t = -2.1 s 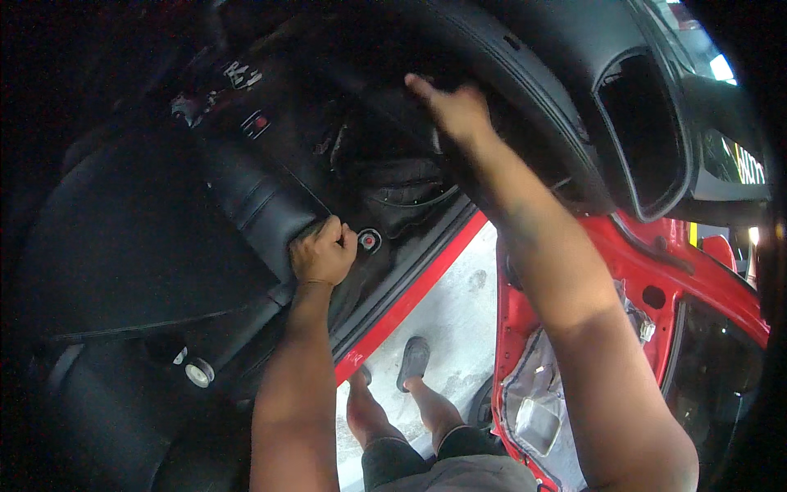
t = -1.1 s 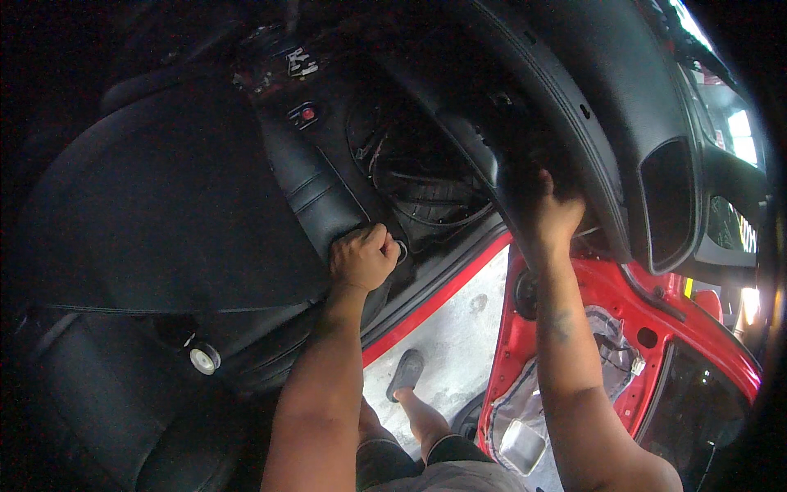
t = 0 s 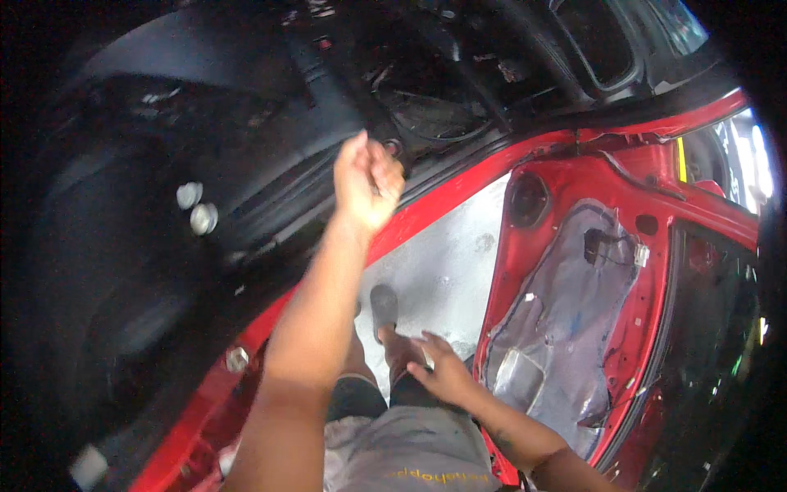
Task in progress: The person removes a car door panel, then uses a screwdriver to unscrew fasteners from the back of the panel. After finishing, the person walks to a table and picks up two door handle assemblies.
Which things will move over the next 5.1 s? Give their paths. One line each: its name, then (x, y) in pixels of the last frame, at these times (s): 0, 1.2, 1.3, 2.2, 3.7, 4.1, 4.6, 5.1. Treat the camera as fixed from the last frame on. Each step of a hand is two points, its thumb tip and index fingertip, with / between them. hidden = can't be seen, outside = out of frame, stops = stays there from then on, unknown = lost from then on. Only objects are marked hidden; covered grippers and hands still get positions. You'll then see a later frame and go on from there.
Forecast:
left hand: (361, 134)/(374, 156) outside outside unknown
right hand: (413, 367)/(418, 336) outside outside unknown

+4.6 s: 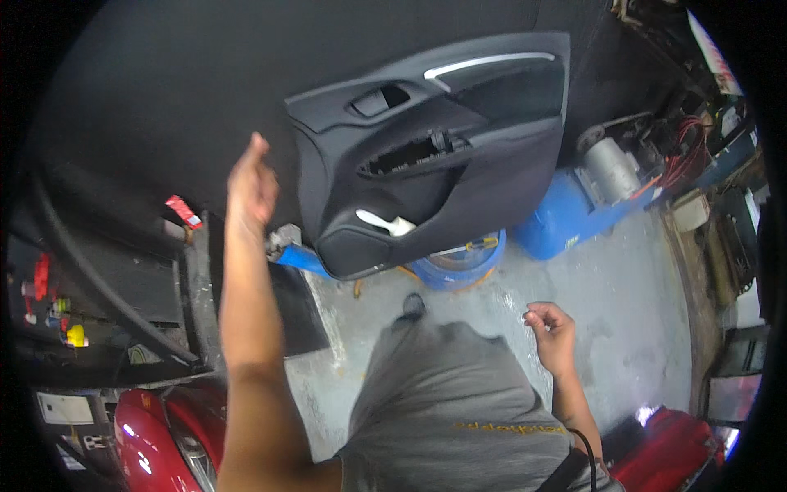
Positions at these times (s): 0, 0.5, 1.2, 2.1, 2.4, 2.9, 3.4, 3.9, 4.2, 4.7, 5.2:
dark gray car door panel: (424, 150) (427, 156) (427, 146) (462, 155) (456, 187) (480, 265) (444, 300) (441, 294) (436, 288) stops
small metal screw: hidden hidden hidden hidden hidden hidden (486, 199) (482, 247) (478, 259) hidden hidden
left hand: (256, 139)/(267, 148) (299, 104)/(280, 113) (297, 122)/(285, 117) (279, 147)/(258, 153) (483, 178)/(485, 180) (538, 259)/(523, 269) (518, 307)/(501, 304) (516, 287)/(517, 288) (521, 277)/(519, 280) (528, 284)/(511, 277) (529, 285)/(513, 273)
right hand: (530, 315)/(531, 309) (559, 292)/(557, 288) (571, 182)/(570, 182) (558, 54)/(556, 48) (569, 73)/(561, 66) (590, 145)/(587, 139) (495, 198)/(487, 204) (491, 244)/(480, 247) (487, 256)/(478, 258) (486, 262)/(478, 258) (485, 254)/(479, 252)

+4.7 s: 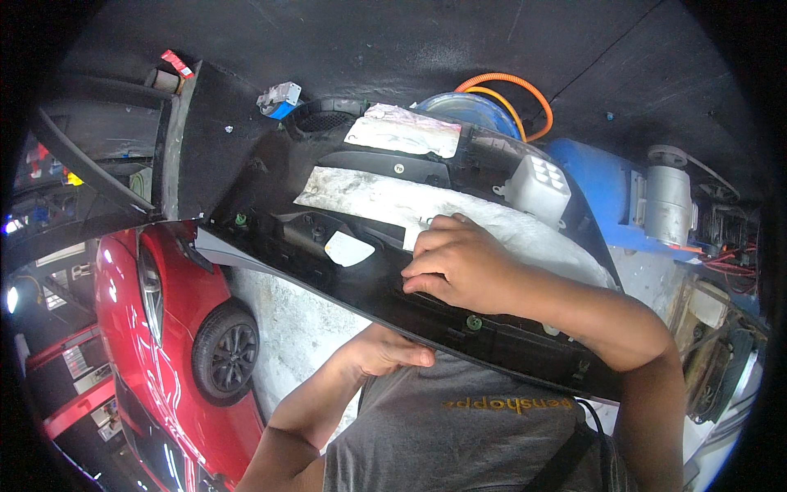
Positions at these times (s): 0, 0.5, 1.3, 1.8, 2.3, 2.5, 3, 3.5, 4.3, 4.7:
dark gray car door panel: (403, 228) (403, 225) (403, 227) (404, 230) (423, 248) (460, 232) (539, 200) (491, 180) (512, 192) (483, 194)
small metal screw: hidden hidden hidden (405, 282) (413, 277) hidden hidden hidden (452, 235) (450, 239)
left hand: (430, 358)/(445, 311) (432, 358)/(449, 309) (427, 350)/(442, 314) (390, 333)/(415, 345) (396, 316)/(409, 343) (392, 246)/(415, 313) (433, 175)/(514, 243) (448, 260)/(451, 298) (435, 258)/(458, 296) (447, 270)/(476, 283)
right hand: (413, 293)/(412, 277) (413, 287)/(414, 275) (406, 283)/(415, 268) (408, 282)/(409, 273) (451, 272)/(463, 237) (647, 414)/(668, 348) (511, 243)/(516, 232) (498, 188)/(505, 183) (678, 333)/(675, 333) (720, 187)/(720, 155)

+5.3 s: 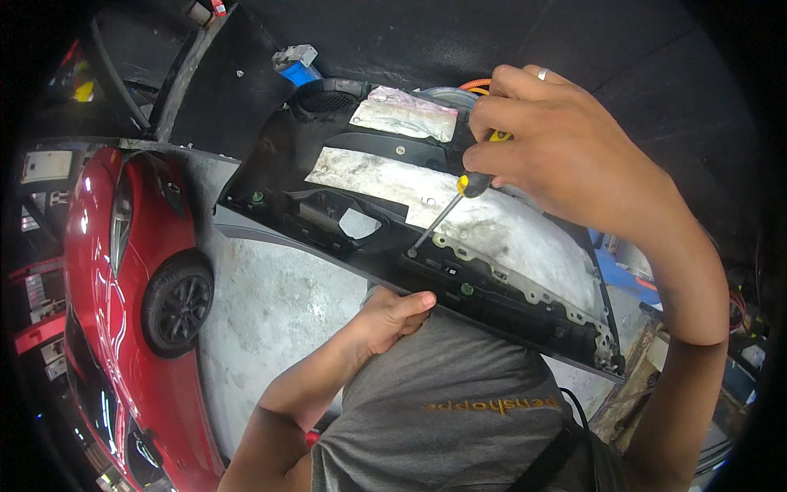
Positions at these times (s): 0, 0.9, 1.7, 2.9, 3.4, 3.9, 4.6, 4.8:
dark gray car door panel: (412, 209) (414, 208) (435, 211) (432, 209) stops
yellow and black screwdriver: (465, 184) (448, 187) (443, 182) (444, 180) (446, 186) (451, 185) (434, 188) (446, 187)
right hand: (507, 186)/(490, 167) (456, 140)/(469, 105) (411, 126)/(446, 106) (445, 133)/(454, 112) (441, 121)/(469, 116) (462, 140)/(485, 108) (444, 146)/(448, 126) (456, 141)/(456, 126)

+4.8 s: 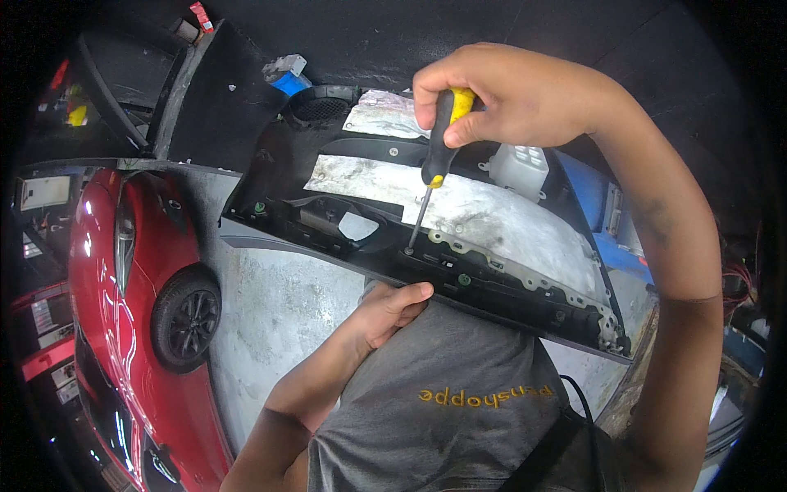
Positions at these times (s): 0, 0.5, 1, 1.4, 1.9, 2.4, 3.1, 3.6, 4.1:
dark gray car door panel: (421, 205) (421, 210) (421, 207) (421, 209) (437, 206) (424, 169) (249, 203) (284, 196) (359, 188)
yellow and black screwdriver: (432, 182) (430, 179) (428, 182) (436, 175) (693, 200) (612, 301) (548, 352) (523, 363) (500, 388)
left hand: (430, 286)/(433, 285) (427, 286)/(431, 285) (428, 283)/(426, 288) (424, 277)/(424, 285) (402, 252)/(408, 270) (357, 145)/(363, 164) (191, 228)/(176, 221) (176, 276)/(178, 243) (161, 378)/(149, 369)
right hand: (437, 138)/(436, 123) (443, 137)/(435, 114) (438, 148)/(438, 118) (417, 117)/(456, 116) (744, 194)/(735, 206) unknown

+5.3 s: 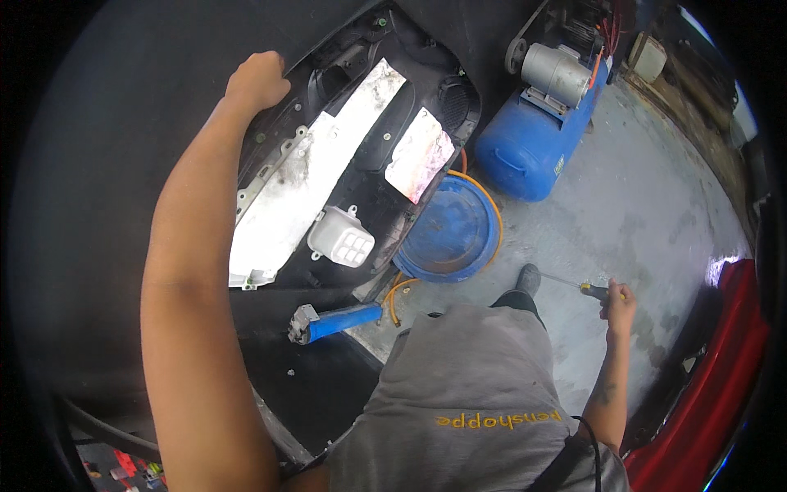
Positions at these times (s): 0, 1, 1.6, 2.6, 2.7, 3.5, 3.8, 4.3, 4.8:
yellow and black screwdriver: (585, 288) (552, 190) (405, 230) (375, 223) (371, 224) (376, 241) (378, 250) (331, 233) (354, 176)
small metal screw: hidden hidden hidden (343, 248) (334, 243) (297, 213) (293, 216) (277, 206) (321, 138)
left hand: (278, 83)/(274, 78) (380, 222)/(382, 211) (396, 235)/(393, 227) (339, 225)/(351, 223) (326, 221)/(336, 216) (287, 214)/(297, 211) (284, 218)/(295, 213) (269, 212)/(285, 207) (313, 142)/(324, 141)
right hand: (614, 278)/(611, 295) (545, 228)/(544, 211) (408, 250)/(415, 231) (384, 238)/(378, 219) (381, 239)/(374, 215) (393, 253)/(380, 229) (394, 270)/(386, 246) (354, 255)/(347, 227) (372, 198)/(368, 172)

